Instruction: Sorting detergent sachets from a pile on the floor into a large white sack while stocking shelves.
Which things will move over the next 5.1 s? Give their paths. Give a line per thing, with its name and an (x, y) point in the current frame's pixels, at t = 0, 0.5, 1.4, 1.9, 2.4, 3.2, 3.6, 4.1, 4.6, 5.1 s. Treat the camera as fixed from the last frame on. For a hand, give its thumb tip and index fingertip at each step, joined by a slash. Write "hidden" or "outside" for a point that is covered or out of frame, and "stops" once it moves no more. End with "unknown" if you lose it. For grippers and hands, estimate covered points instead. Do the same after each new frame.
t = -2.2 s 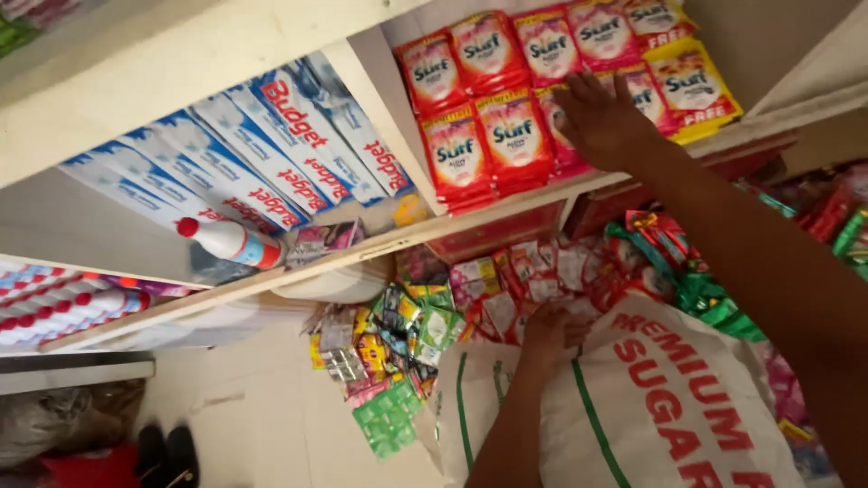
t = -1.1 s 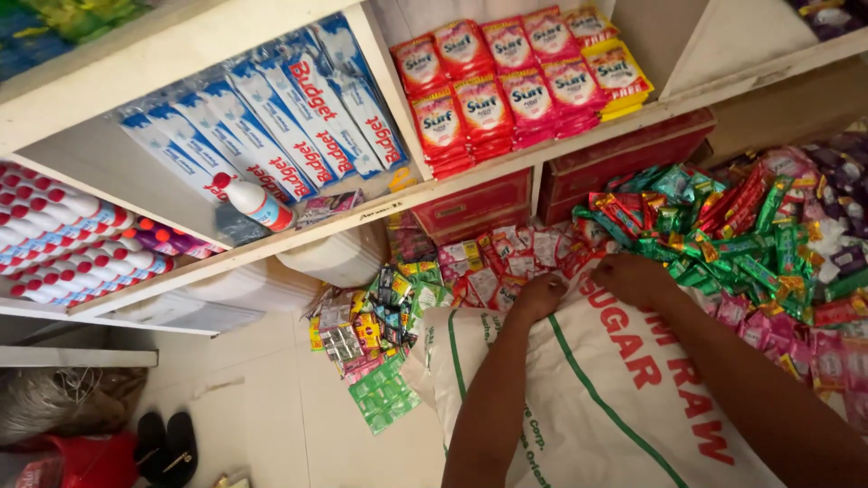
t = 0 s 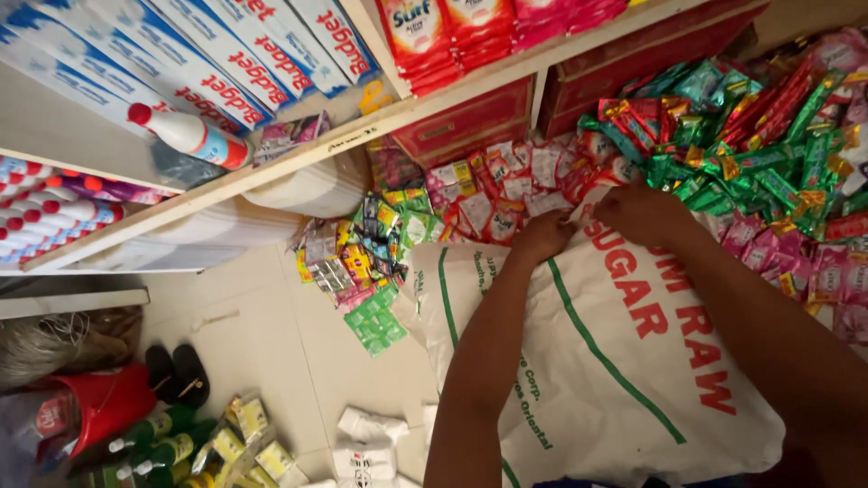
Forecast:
white raw sugar sack: (597, 346) (598, 355) (585, 310) (581, 302) (576, 297) (586, 297) (581, 303) (568, 304) (577, 304) (589, 308)
pink Surf detergent sachet: hidden hidden hidden hidden hidden (551, 169) (559, 139) (565, 143) (558, 148) (548, 197)
left hand: (576, 224)/(570, 215) (569, 245)/(568, 242) (579, 226)/(581, 233) (580, 220)/(581, 221) (578, 216)/(581, 216) (578, 214)/(578, 218) (578, 216)/(582, 227) (574, 219)/(575, 226) (581, 220)/(580, 223) (579, 226)/(577, 223)
right hand: (600, 214)/(605, 214) (594, 202)/(599, 209) (578, 174)/(581, 172) (583, 155)/(587, 143) (589, 146)/(588, 126) (581, 179)/(575, 168) (557, 178)/(553, 166) (551, 173)/(557, 150) (557, 165)/(557, 158) (552, 187)/(552, 184)

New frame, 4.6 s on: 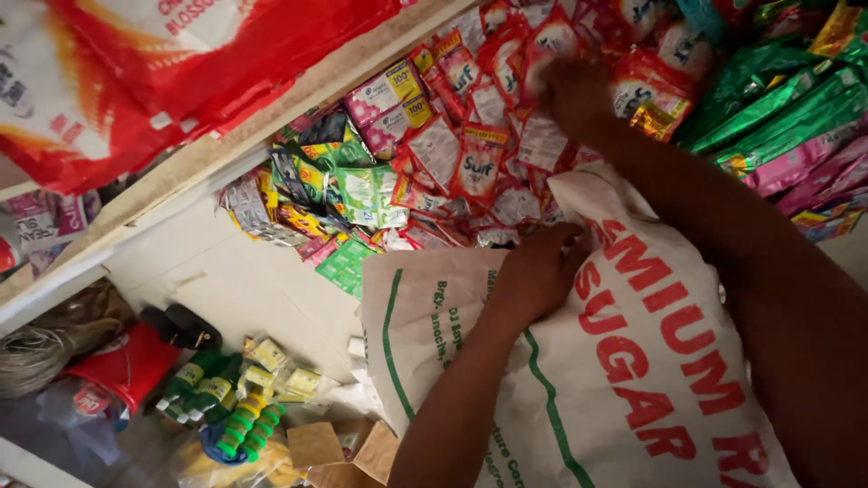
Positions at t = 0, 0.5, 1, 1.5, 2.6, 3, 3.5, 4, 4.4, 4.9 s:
white raw sugar sack: (576, 352) (593, 359) outside outside stops
pink Surf detergent sachet: (545, 62) (534, 149) (685, 186) (503, 313) (445, 295) (459, 291) (466, 276) (465, 309) (470, 307) (493, 360)
left hand: (581, 249)/(580, 237) (578, 249)/(576, 230) (517, 239)/(552, 212) (473, 326)/(470, 279) (406, 289)/(406, 284) (398, 279)/(410, 279) (414, 262)/(437, 239) (412, 286)/(426, 267) (423, 300)/(447, 277) (464, 339)/(480, 356)
right hand: (545, 88)/(545, 76) (538, 131)/(538, 122) (721, 202)/(723, 200) (523, 278)/(529, 284) (489, 306)/(503, 295) (483, 321)/(489, 270) (492, 305)/(499, 260) (492, 333)/(496, 306) (484, 315)/(498, 309) (513, 302)/(516, 321)

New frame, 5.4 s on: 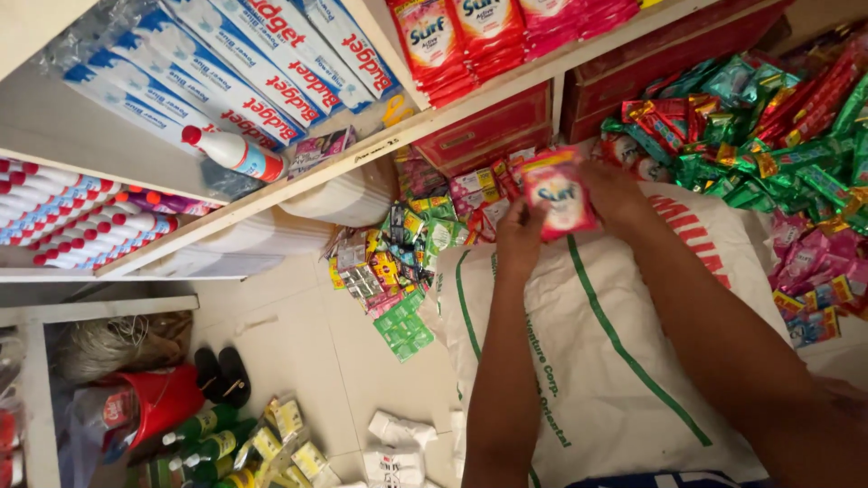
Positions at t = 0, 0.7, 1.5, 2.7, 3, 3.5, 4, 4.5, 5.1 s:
pink Surf detergent sachet: (557, 194) (543, 185) (542, 206) (548, 195) (548, 187) (547, 192) (522, 204) stops
left hand: (546, 202)/(545, 205) (538, 203)/(531, 186) (514, 197)/(520, 197) (551, 210)/(538, 208) (550, 205)/(541, 207) (484, 187)/(517, 182) (482, 195)/(492, 190) (481, 193)/(495, 188) (489, 194)/(503, 188)
right hand: (570, 177)/(575, 181) (550, 200)/(554, 184) (542, 200)/(543, 201) (567, 159)/(555, 168) (566, 159)/(551, 167) (563, 183)/(553, 180) (542, 219)/(539, 221) (544, 206)/(537, 217) (538, 210)/(539, 216)

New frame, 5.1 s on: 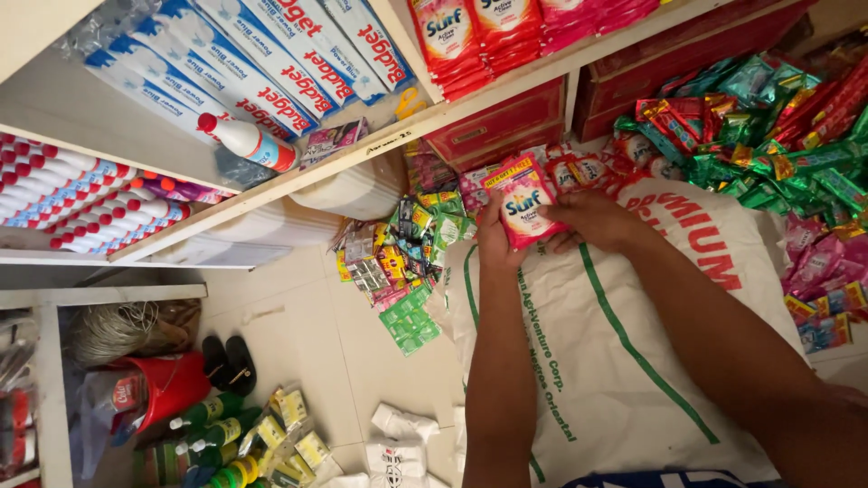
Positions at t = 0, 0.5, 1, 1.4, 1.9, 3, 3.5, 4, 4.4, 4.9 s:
pink Surf detergent sachet: (523, 202) (528, 200) (527, 197) (530, 213) (519, 217) (521, 211) (518, 221) (518, 224) (520, 223) (533, 221)
left hand: (495, 192)/(509, 186) (480, 192)/(508, 176) (469, 197)/(506, 173) (491, 195)/(526, 177) (497, 182)/(532, 172) (504, 213)/(504, 177) (509, 218)/(522, 178) (508, 222)/(523, 176) (509, 205)/(525, 180) (486, 187)/(537, 165)
right hand: (544, 209)/(546, 215) (543, 194)/(545, 202) (540, 192)/(541, 201) (532, 203)/(536, 160) (511, 219)/(517, 176) (529, 216)/(531, 172) (522, 221)/(522, 179) (529, 219)/(526, 180) (540, 212)/(533, 175) (564, 171)/(560, 172)

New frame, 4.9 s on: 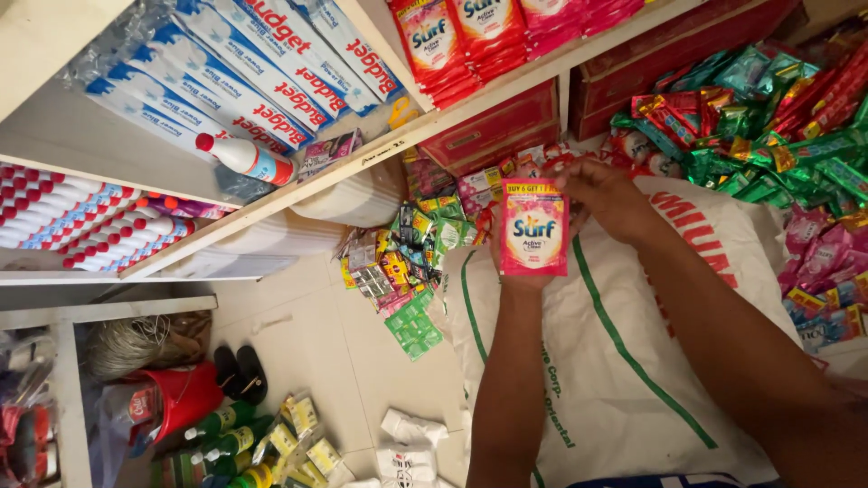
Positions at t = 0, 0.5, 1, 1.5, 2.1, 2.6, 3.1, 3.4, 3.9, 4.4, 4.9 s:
white raw sugar sack: (610, 332) (610, 332) (610, 332) (610, 332) (610, 332) (610, 332) (643, 330) (642, 341) (648, 339) (632, 318) (623, 314)
pink Surf detergent sachet: (533, 229) (589, 191) (618, 81) outside outside outside stops
left hand: (484, 198)/(534, 174) (578, 209)/(578, 197) (608, 119)/(604, 132) (614, 19)/(618, 40) (601, 122)/(603, 137) (556, 199)/(562, 196) (619, 250)/(621, 253) (619, 257)/(622, 260) (618, 258)/(618, 259) (606, 255)/(609, 264) (603, 236)/(609, 253)
right hand: (561, 178)/(557, 178) (608, 137)/(605, 139) (643, 12)/(639, 24) outside outside outside (623, 184)/(629, 196) (636, 207)/(637, 208) (648, 215)/(639, 219) (628, 224)/(628, 217) (634, 228)/(638, 228)

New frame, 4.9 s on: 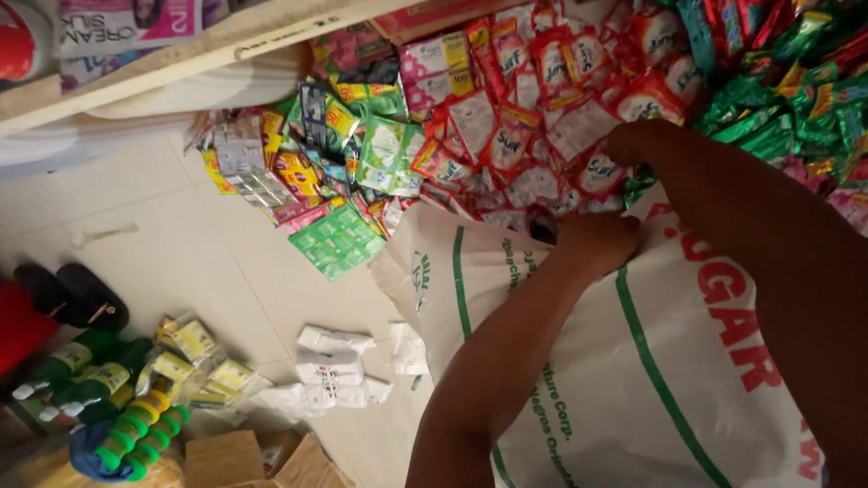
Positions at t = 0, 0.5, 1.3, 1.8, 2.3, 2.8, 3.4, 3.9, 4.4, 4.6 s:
pink Surf detergent sachet: (580, 129) (592, 131) (609, 161) (558, 149) (565, 172) (585, 166) (587, 180) (589, 165) (591, 164) (598, 163)
left hand: (631, 224)/(624, 237) (579, 150)/(575, 142) (641, 169)/(600, 169) (535, 141)/(536, 156) (547, 147)/(544, 161) (576, 154)/(569, 159) (562, 148)/(555, 146) (604, 160)/(594, 153) (603, 150)/(603, 174) (595, 156)/(588, 160)
right hand: (622, 161)/(623, 159) (607, 120)/(612, 106) (637, 200)/(625, 219) (588, 182)/(589, 165) (614, 179)/(609, 184) (619, 177)/(610, 162) (638, 166)/(628, 175) (639, 137)/(630, 134) (657, 125)/(639, 135) (664, 133)/(635, 138)

